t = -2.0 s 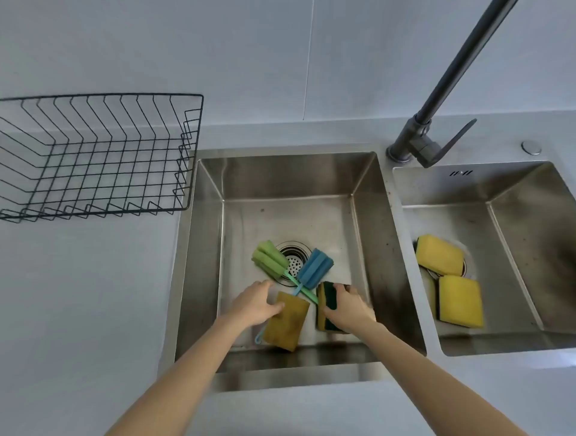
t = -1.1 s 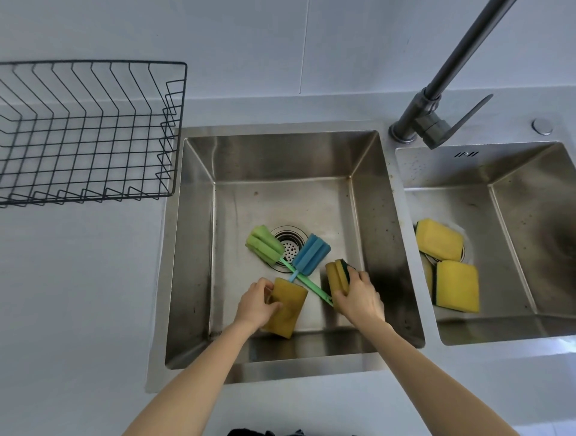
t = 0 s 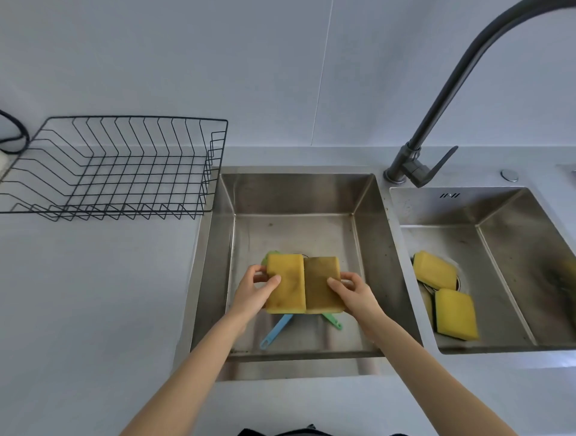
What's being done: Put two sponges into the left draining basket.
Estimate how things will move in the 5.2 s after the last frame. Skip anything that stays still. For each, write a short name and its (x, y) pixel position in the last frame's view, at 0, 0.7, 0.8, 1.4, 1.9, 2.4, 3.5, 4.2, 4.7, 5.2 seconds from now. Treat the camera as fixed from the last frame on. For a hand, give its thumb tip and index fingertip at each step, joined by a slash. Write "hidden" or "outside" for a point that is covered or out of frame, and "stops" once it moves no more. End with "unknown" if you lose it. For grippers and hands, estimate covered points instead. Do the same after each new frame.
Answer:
stained yellow sponge: (285, 283) (229, 236) (209, 223) (140, 165) (127, 166) (130, 167) (166, 162) (168, 161) (161, 157) (161, 157)
dark brownish-yellow sponge: (323, 284) (295, 229) (282, 215) (200, 144) (188, 149) (187, 166) (197, 161) stops
left hand: (280, 272)/(270, 265) (212, 225)/(206, 218) (195, 213)/(190, 209) (121, 153)/(119, 153) (108, 154)/(104, 158) (109, 156)/(107, 158) (149, 146)/(144, 148) (172, 169)/(157, 145) (181, 157)/(168, 129) (262, 172)/(255, 137)
right hand: (327, 278)/(333, 276) (299, 224)/(304, 222) (288, 209)/(292, 209) (195, 130)/(207, 137) (185, 138)/(190, 138) (174, 164)/(177, 144) (184, 170)/(179, 142) (180, 170)/(178, 139) (203, 160)/(204, 124) (285, 184)/(291, 142)

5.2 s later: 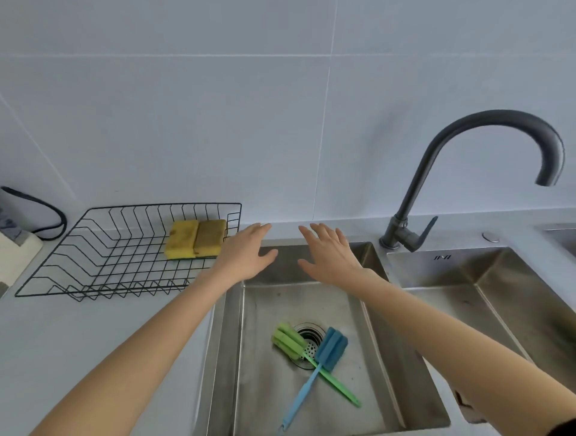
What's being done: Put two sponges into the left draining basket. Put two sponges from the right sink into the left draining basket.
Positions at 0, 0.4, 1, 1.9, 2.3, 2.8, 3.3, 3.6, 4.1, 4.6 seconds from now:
yellow sponge: hidden (437, 337) (437, 337) (437, 337) (442, 341) (434, 342) (443, 301) (424, 285) (353, 275) (247, 267)
bright yellow sponge: hidden (475, 384) (475, 384) (475, 384) (475, 382) (476, 376) (491, 335) (479, 315) (400, 301) (296, 285)
left hand: (279, 247)/(270, 219) (373, 278)/(363, 244) (478, 308)/(462, 276) (461, 338)/(447, 306) (452, 336)/(442, 309) (444, 333)/(430, 319) (454, 297)/(436, 285) (440, 285)/(420, 275) (356, 276)/(340, 269) (239, 269)/(228, 262)
right hand: (298, 256)/(300, 220) (391, 283)/(393, 247) (479, 315)/(473, 283) (488, 363)/(479, 344) (482, 365)/(475, 355) (484, 360)/(480, 354) (498, 319)/(493, 312) (492, 303)/(487, 295) (411, 284)/(409, 277) (309, 264)/(313, 258)

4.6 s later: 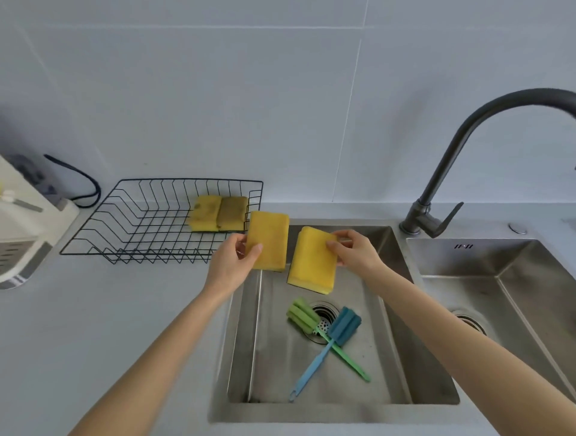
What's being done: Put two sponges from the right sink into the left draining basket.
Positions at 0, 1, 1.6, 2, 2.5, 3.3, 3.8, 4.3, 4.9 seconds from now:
yellow sponge: (267, 241) (134, 209) (122, 212) (126, 214) (132, 211) (154, 211) stops
bright yellow sponge: (314, 260) (193, 204) (171, 209) (173, 211) (176, 211) stops
left hand: (260, 240)/(250, 234) (122, 205)/(116, 207) (108, 210)/(103, 213) (115, 213)/(110, 215) (122, 209)/(116, 211) (155, 212)/(143, 201) (160, 215)/(150, 203) (172, 205)/(159, 188) (223, 208)/(213, 179)
right hand: (328, 240)/(331, 236) (202, 187)/(210, 187) (178, 193)/(185, 192) (180, 199)/(184, 189) (176, 226)/(168, 202) (173, 228)/(172, 199) (174, 230)/(173, 199) (193, 220)/(195, 189) (247, 222)/(254, 189)

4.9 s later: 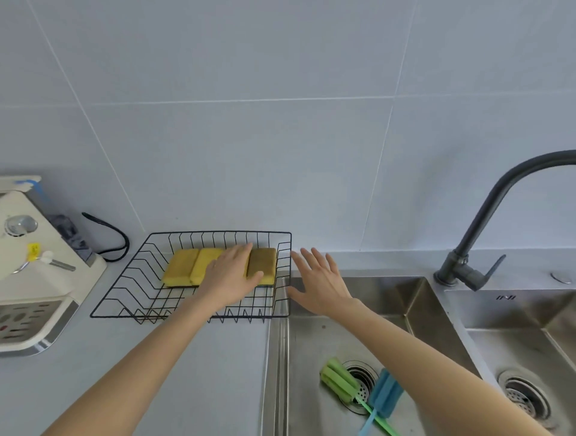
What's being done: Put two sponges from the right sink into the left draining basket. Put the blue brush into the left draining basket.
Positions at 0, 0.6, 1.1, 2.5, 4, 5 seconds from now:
blue sponge brush: (373, 415) (373, 415) (373, 415) (370, 396) (291, 270) (276, 277)
left hand: (265, 269)/(253, 238) (340, 326)/(329, 292) (368, 383)/(357, 359) (377, 367)/(361, 354) (252, 271)/(237, 266) (246, 278)/(236, 281)
right hand: (289, 283)/(293, 247) (359, 336)/(360, 297) (391, 380)/(385, 351) (389, 358)/(386, 351) (342, 258)/(341, 258) (311, 253)/(312, 253)

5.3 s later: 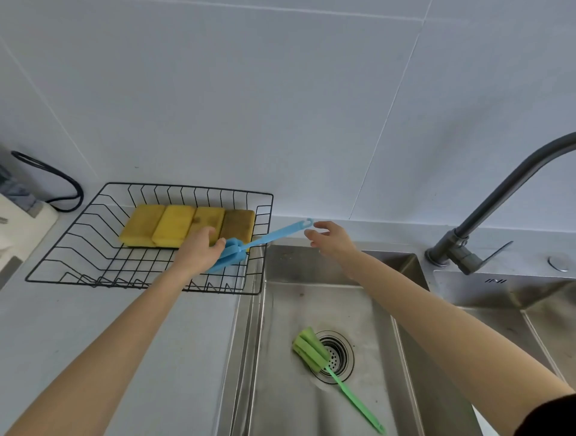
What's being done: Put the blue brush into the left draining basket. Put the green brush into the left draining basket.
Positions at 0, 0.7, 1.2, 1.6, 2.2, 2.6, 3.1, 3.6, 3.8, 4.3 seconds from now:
green sponge brush: (333, 376) (333, 376) (333, 376) (333, 375) (349, 354) (366, 318) (323, 272) (250, 249) (248, 257) (253, 266)
left hand: (225, 236)/(213, 225) (330, 309)/(330, 287) (325, 360)/(331, 336) (315, 369)/(329, 344) (330, 359)/(329, 327) (346, 338)/(338, 307) (294, 291)/(288, 258) (224, 268)/(218, 239) (224, 275)/(219, 246) (230, 278)/(229, 259)
right hand: (304, 228)/(312, 225) (367, 327)/(366, 318) (354, 393)/(354, 383) (359, 402)/(358, 389) (377, 358)/(376, 358) (419, 305)/(420, 308) (397, 250)/(388, 257) (313, 236)/(309, 232) (306, 240)/(301, 238) (305, 252)/(301, 251)

